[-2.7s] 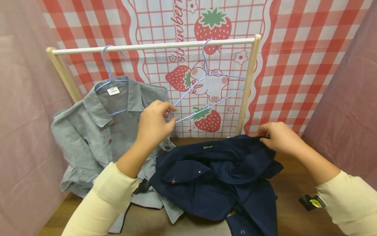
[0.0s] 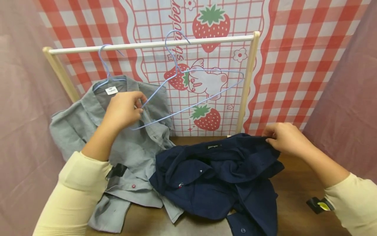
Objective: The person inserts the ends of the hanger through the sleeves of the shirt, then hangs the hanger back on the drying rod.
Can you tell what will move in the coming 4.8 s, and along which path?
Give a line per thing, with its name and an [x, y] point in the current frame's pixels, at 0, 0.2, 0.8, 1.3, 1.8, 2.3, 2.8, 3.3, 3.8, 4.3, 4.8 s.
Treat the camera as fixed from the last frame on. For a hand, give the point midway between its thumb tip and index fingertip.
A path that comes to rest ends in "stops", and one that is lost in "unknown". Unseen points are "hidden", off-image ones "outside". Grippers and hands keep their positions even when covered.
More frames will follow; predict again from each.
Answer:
light blue wire hanger: [183, 88] [175, 91] [188, 120] [199, 141] [216, 143] [223, 142] [229, 145] [231, 147] [230, 150] [222, 146] [224, 144]
navy blue shirt: [219, 179] [219, 179] [218, 179] [218, 178] [220, 178] [230, 176] [234, 175] [233, 175] [231, 178] [232, 177] [234, 177]
left hand: [147, 106] [141, 109] [146, 127] [157, 141] [176, 151] [186, 158] [196, 161] [198, 164] [194, 165] [192, 164] [189, 160]
right hand: [267, 139] [267, 139] [268, 137] [267, 133] [257, 138] [244, 147] [235, 151] [239, 154] [261, 132] [267, 132] [275, 125]

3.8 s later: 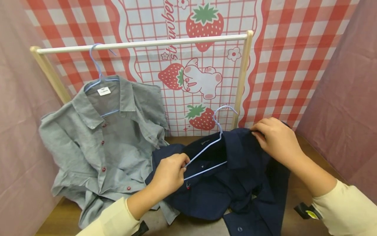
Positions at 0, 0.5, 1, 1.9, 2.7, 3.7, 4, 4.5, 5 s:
light blue wire hanger: [226, 149] [217, 145] [219, 143] [225, 147] [232, 148] [242, 142] [243, 142] [242, 141] [231, 146]
left hand: [190, 165] [187, 164] [185, 161] [184, 156] [191, 158] [198, 175] [189, 170] [171, 146] [176, 141]
right hand: [255, 131] [261, 131] [269, 124] [252, 131] [243, 136] [250, 132] [251, 132] [250, 130] [243, 134]

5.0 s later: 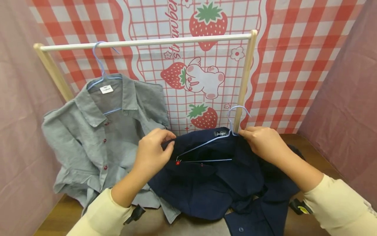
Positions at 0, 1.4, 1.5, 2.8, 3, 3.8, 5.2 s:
light blue wire hanger: [233, 146] [229, 143] [229, 143] [227, 138] [227, 138] [222, 140] [180, 119]
navy blue shirt: [224, 177] [223, 176] [223, 176] [223, 175] [223, 175] [222, 175] [213, 162]
left hand: [178, 140] [200, 137] [201, 137] [176, 138] [176, 140] [181, 141] [144, 133]
right hand: [246, 135] [243, 132] [242, 133] [255, 129] [256, 128] [252, 131] [276, 138]

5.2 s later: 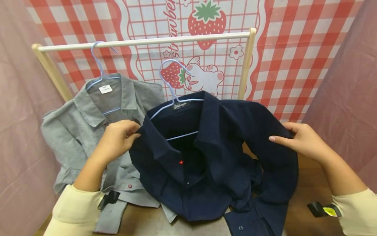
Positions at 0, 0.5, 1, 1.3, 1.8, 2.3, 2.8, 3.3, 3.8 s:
light blue wire hanger: [180, 118] [166, 113] [145, 103] [132, 100] [120, 89] [128, 81] [133, 75] [146, 80] [155, 87]
navy blue shirt: [212, 161] [202, 156] [189, 151] [176, 146] [163, 140] [165, 134] [165, 130] [170, 135] [172, 140]
left hand: [143, 132] [128, 127] [111, 122] [99, 119] [84, 110] [86, 98] [90, 90] [105, 93] [114, 102]
right hand: [276, 136] [275, 132] [270, 135] [266, 138] [258, 133] [247, 105] [240, 99] stops

